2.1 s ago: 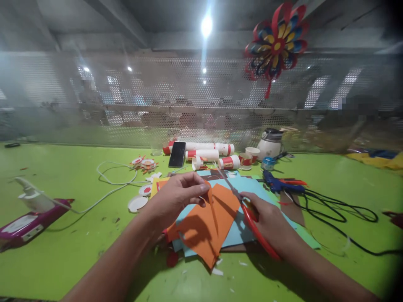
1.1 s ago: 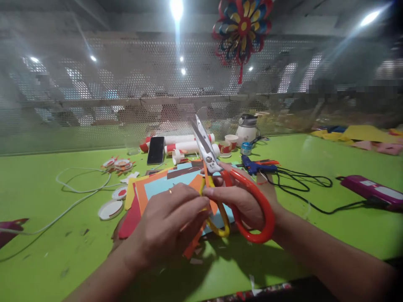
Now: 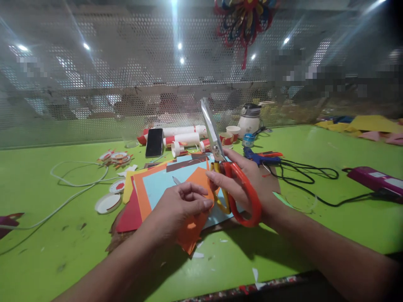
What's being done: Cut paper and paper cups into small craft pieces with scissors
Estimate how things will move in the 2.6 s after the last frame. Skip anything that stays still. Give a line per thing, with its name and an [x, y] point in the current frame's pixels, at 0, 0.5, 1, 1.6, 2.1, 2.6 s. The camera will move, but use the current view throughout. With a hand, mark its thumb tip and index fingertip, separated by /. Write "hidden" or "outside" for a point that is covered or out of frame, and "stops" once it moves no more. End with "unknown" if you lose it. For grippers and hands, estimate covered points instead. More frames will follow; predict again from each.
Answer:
scissors with red and yellow handles: [223, 165] [223, 164] [206, 185] [211, 187] [210, 192] [207, 193]
narrow orange paper strip: [210, 186] [205, 184] [152, 151] [164, 142] [161, 145] [158, 146]
left hand: [217, 201]/[207, 195] [211, 193]/[210, 201] [167, 154]/[167, 159] [181, 144]/[179, 155] [178, 146]/[177, 156] [176, 150]/[174, 160]
right hand: [210, 176]/[209, 157] [210, 173]/[211, 158] [201, 182]/[196, 189] [204, 196]/[195, 197] [208, 197]/[196, 198] [207, 198]/[194, 201]

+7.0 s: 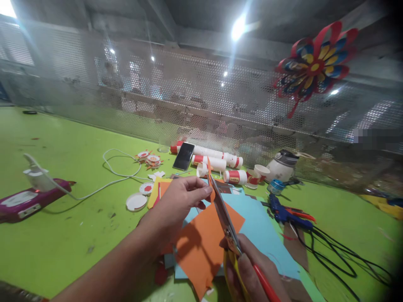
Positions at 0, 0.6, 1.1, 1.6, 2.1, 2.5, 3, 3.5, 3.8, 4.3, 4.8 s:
scissors with red and yellow handles: [236, 247] [235, 248] [234, 247] [234, 246] [233, 247] [234, 245] [242, 223] [244, 237] [264, 271] stops
narrow orange paper strip: [210, 181] [210, 182] [211, 184] [212, 185] [212, 186] [211, 183] [214, 183] [227, 200] [236, 210] [239, 215] [242, 220]
left hand: [215, 188]/[212, 196] [214, 190]/[212, 197] [215, 191]/[211, 197] [216, 193]/[212, 200] [217, 194]/[213, 201] [214, 191]/[212, 197] [218, 191]/[214, 197] [231, 208]/[227, 213] [240, 219]/[234, 224] [241, 225]/[237, 229] [246, 229]/[244, 239]

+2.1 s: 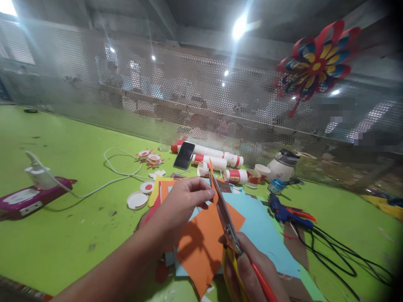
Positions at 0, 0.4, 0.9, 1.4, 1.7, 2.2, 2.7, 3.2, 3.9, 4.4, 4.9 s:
scissors with red and yellow handles: [234, 245] [235, 243] [242, 221] [243, 234] [259, 256] stops
narrow orange paper strip: [213, 185] [212, 181] [215, 182] [228, 198] [236, 209] [240, 214] [243, 218] [243, 233] [250, 236] [249, 258] [239, 259]
left hand: [218, 192]/[214, 199] [215, 189]/[213, 195] [219, 190]/[215, 196] [232, 206]/[228, 212] [241, 218]/[235, 223] [242, 223]/[238, 227] [247, 227]/[244, 237] [237, 237]/[261, 240] [240, 234]/[238, 235] [250, 247]/[244, 245] [245, 250]/[240, 246]
right hand: [236, 250]/[219, 250] [240, 249]/[218, 244] [233, 221]/[235, 217] [238, 218]/[235, 216] [238, 232]/[230, 236] [244, 232]/[243, 255] [242, 235]/[238, 251] [245, 243]/[249, 254] [258, 226]/[254, 233] [248, 241]/[248, 236] [244, 232]/[245, 243]

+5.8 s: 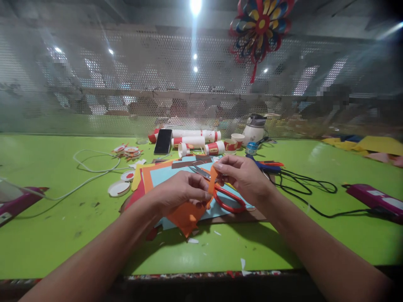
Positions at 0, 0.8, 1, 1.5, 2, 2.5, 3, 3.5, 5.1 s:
narrow orange paper strip: [212, 183] [217, 181] [216, 180] [211, 188] [206, 189] [207, 198] [189, 166] [179, 166] [156, 148]
orange paper sheet: [188, 211] [188, 211] [188, 211] [188, 211] [188, 211] [188, 211] [188, 211] [188, 211] [206, 163]
left hand: [213, 200]/[208, 195] [202, 198]/[207, 199] [200, 181]/[203, 187] [212, 179]/[211, 187] [212, 188]/[205, 190] [213, 188]/[209, 191] [194, 164]/[189, 168] [181, 157]/[179, 160] [156, 142]/[151, 142]
right hand: [214, 166]/[219, 171] [221, 159]/[225, 163] [219, 162]/[222, 166] [212, 169]/[215, 171] [213, 163]/[211, 176] [206, 173]/[209, 179] [213, 164]/[214, 171] [215, 179]/[214, 175] [209, 168]/[208, 163]

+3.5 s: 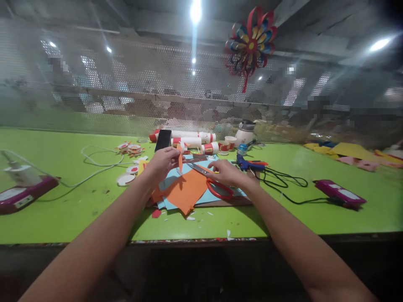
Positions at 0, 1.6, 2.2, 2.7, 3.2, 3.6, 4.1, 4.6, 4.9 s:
narrow orange paper strip: [180, 160] [162, 145] [167, 205] [178, 192] [187, 165] [191, 167] [188, 167] [168, 187] [168, 187]
orange paper sheet: [186, 190] [204, 157] [227, 134] [286, 155] [190, 219] [177, 203] [196, 201] [186, 210] [187, 212]
light blue paper sheet: [205, 186] [205, 186] [205, 186] [203, 185] [202, 181] [203, 180] [205, 181] [203, 182] [199, 179]
left hand: [182, 153]/[180, 155] [161, 140]/[158, 140] [172, 192]/[166, 197] [184, 181]/[177, 186] [193, 159]/[187, 161] [195, 158]/[189, 156] [192, 160]/[186, 159] [174, 177]/[170, 180] [173, 176]/[170, 181]
right hand: [209, 173]/[209, 170] [204, 163]/[204, 160] [229, 140]/[227, 146] [283, 179]/[278, 179] [210, 222]/[201, 223] [201, 208]/[201, 213] [172, 206]/[172, 198] [175, 239]/[187, 231] [195, 229]/[200, 226]

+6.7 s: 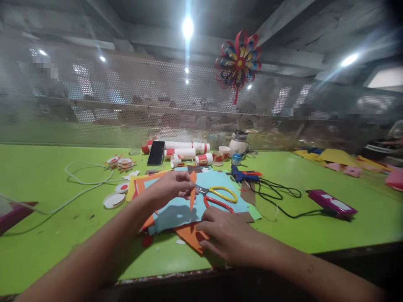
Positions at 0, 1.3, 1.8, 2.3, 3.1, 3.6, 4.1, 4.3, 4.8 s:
narrow orange paper strip: [192, 191] [194, 206] [201, 218] [198, 223] [198, 211] [196, 218] stops
orange paper sheet: [191, 236] [201, 229] stops
blue and black pen: hidden hidden hidden [241, 148] [240, 144] [224, 159] [218, 178] [213, 183] [207, 188]
left hand: [200, 186]/[194, 187] [202, 193]/[196, 202] [202, 210]/[199, 203] [197, 210]/[201, 214] [197, 213]/[201, 222] [188, 212]/[192, 215] [189, 225]/[200, 219] [186, 230]/[201, 216] [186, 231]/[202, 218]
right hand: [203, 239]/[202, 238] [212, 163]/[211, 168] unknown

